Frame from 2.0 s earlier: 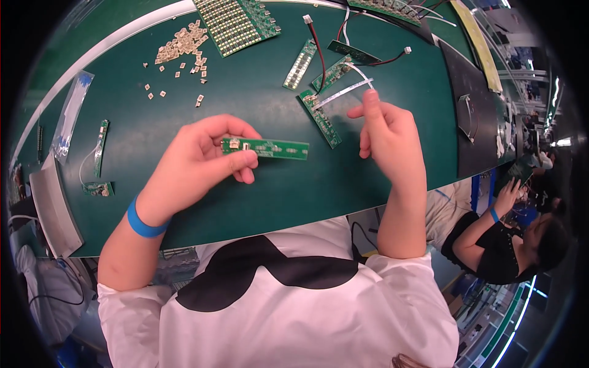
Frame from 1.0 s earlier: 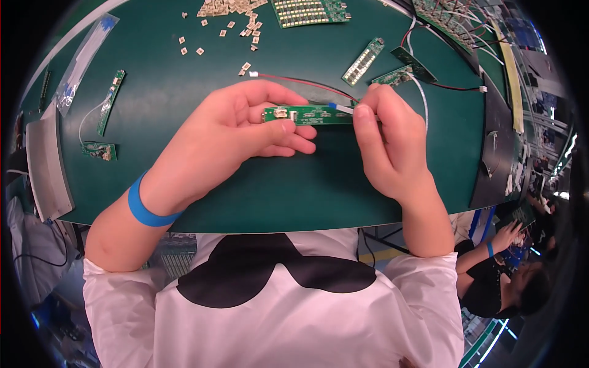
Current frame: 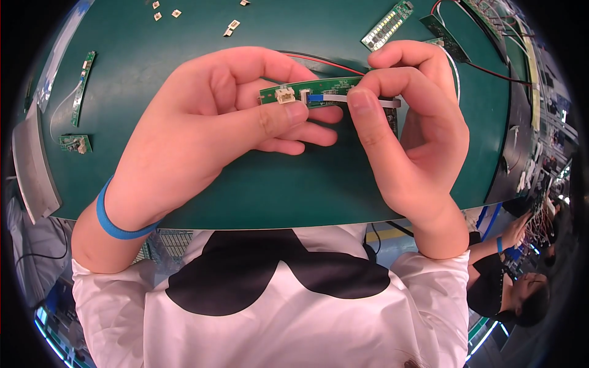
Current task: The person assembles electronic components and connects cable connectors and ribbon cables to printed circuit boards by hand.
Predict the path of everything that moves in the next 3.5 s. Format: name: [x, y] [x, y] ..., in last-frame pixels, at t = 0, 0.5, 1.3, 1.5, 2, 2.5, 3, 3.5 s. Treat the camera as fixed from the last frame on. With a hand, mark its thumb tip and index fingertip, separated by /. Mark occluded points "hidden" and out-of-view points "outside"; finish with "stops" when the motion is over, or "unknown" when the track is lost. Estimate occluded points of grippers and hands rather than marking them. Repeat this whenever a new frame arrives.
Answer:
narrow green LED circuit board: [315, 91] [318, 92] [297, 71] [301, 68] [338, 98] [339, 102] [341, 102] [338, 93]
green circuit board with ribbon cable and red-black wire: [390, 115] [390, 117] [392, 115] [392, 116] [401, 129] [403, 129] hidden hidden
left hand: [302, 101]/[315, 87] [303, 104]/[317, 87] [282, 73]/[273, 74] [281, 68]/[275, 66] [305, 110]/[328, 73] [297, 101]/[323, 79] [299, 101]/[327, 82] [303, 100]/[327, 80]
right hand: [361, 97]/[366, 94] [355, 100]/[357, 95] [433, 54]/[424, 40] [395, 74]/[391, 51] [347, 116]/[350, 89] [347, 115]/[349, 106] [339, 113]/[346, 107] [337, 106]/[349, 99]

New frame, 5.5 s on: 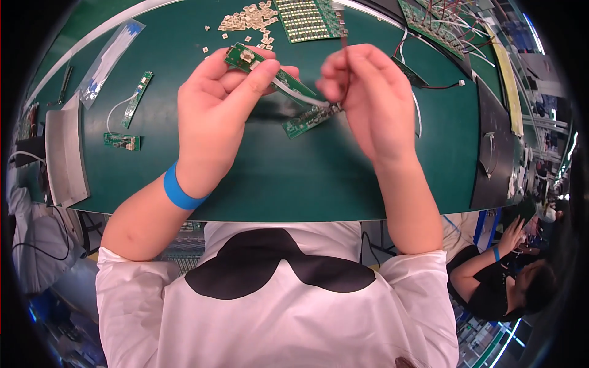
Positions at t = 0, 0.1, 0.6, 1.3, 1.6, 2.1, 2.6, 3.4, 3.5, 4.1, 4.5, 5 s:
narrow green LED circuit board: [271, 75] [272, 80] [290, 105] [304, 118] [308, 103] [497, 134] [494, 139] stops
green circuit board with ribbon cable and red-black wire: [311, 120] [306, 126] [335, 156] [336, 161] [343, 140] [476, 170] [488, 165] stops
narrow green LED circuit board: [360, 69] [360, 69] [360, 69] [360, 69] [360, 69] [360, 69] [364, 87] [383, 157] [374, 151] [372, 131] [362, 126] [338, 132]
left hand: [271, 66]/[271, 54] [266, 66]/[275, 57] [287, 115]/[302, 81] [281, 130]/[311, 87] [318, 117]/[330, 66] [358, 63]/[343, 49] [378, 68]/[356, 51] [328, 171]/[346, 145] [319, 157]/[333, 137] [306, 128]/[325, 117] [316, 139]/[337, 129] [305, 148]/[323, 130]
right hand: [358, 50]/[338, 54] [371, 59]/[336, 66] [317, 105]/[317, 96] [317, 120]/[318, 109] [331, 114]/[347, 99] [509, 154]/[501, 149] [509, 138]/[519, 144] [400, 139]/[384, 135] [388, 136]/[367, 133] [387, 120]/[367, 119] [375, 109]/[354, 114] [410, 109]/[376, 109]

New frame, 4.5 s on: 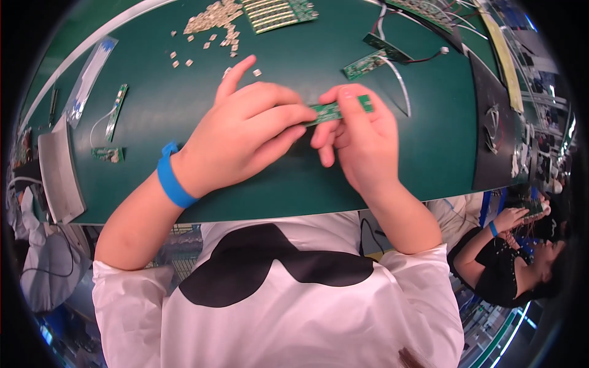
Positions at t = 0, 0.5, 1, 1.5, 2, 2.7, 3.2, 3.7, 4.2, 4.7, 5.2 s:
narrow green LED circuit board: [336, 110] [310, 120] [297, 101] [273, 87] [252, 57] [286, 107] stops
green circuit board with ribbon cable and red-black wire: [364, 64] [364, 64] [364, 64] [354, 73] [341, 78] [316, 78] [316, 81] [317, 71] [317, 70] [318, 68] [322, 75]
left hand: [286, 130]/[307, 116] [275, 141]/[290, 120] [266, 128]/[275, 98] [253, 97]/[260, 82] [227, 69]/[236, 57] [260, 122]/[274, 101] [262, 118]/[278, 97] [265, 120]/[282, 97] [266, 120]/[286, 101] [268, 120]/[285, 102] [263, 115]/[283, 96]
right hand: [347, 90]/[325, 98] [389, 86]/[354, 90] [411, 75]/[428, 52] [383, 39]/[366, 23] [344, 64]/[335, 50] [322, 116]/[325, 112] [301, 119]/[300, 116] [303, 117]/[302, 116] [303, 120]/[302, 118] [295, 125]/[298, 119] [300, 115]/[305, 103]

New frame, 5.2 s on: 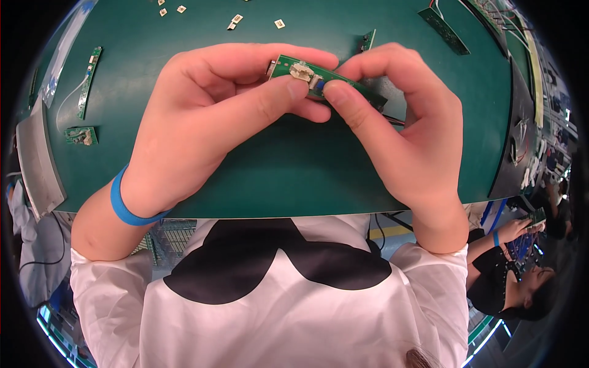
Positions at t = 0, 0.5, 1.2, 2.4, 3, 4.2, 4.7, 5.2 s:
narrow green LED circuit board: [329, 83] [332, 84] [320, 77] hidden [253, 8] [312, 51] [341, 58] [494, 120]
green circuit board with ribbon cable and red-black wire: [367, 42] [357, 48] [346, 131] [394, 196] [373, 224] [350, 129] [370, 136] [467, 199]
left hand: [291, 88]/[323, 61] [295, 90]/[327, 63] [301, 77]/[323, 66] [252, 18]/outside [281, 31]/outside [291, 98]/[322, 37] [315, 100]/[355, 30] [367, 98]/outside
right hand: [342, 92]/[352, 78] [333, 94]/[348, 89] [328, 82]/[339, 80] [468, 120]/[441, 79] [449, 25]/[366, 73] [356, 76]/[355, 68] [363, 88]/[370, 80] [507, 122]/[487, 127]

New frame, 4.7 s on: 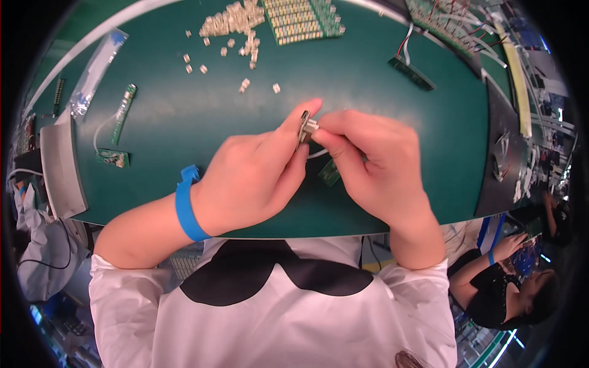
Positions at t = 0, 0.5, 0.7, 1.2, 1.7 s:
narrow green LED circuit board: [304, 130] [440, 144] [506, 156] [506, 149] [521, 176]
green circuit board with ribbon cable and red-black wire: [331, 172] [429, 213] [492, 181] [497, 165] [512, 194]
left hand: [298, 150]/[320, 101] [315, 152]/[307, 76] [111, 143]/[81, 126] [106, 123]/[105, 115] [157, 128]/[121, 91]
right hand: [327, 141]/[330, 135] [467, 142]/[448, 150] [510, 165]/[500, 163] [509, 153]/[505, 155] [410, 89]/[421, 77]

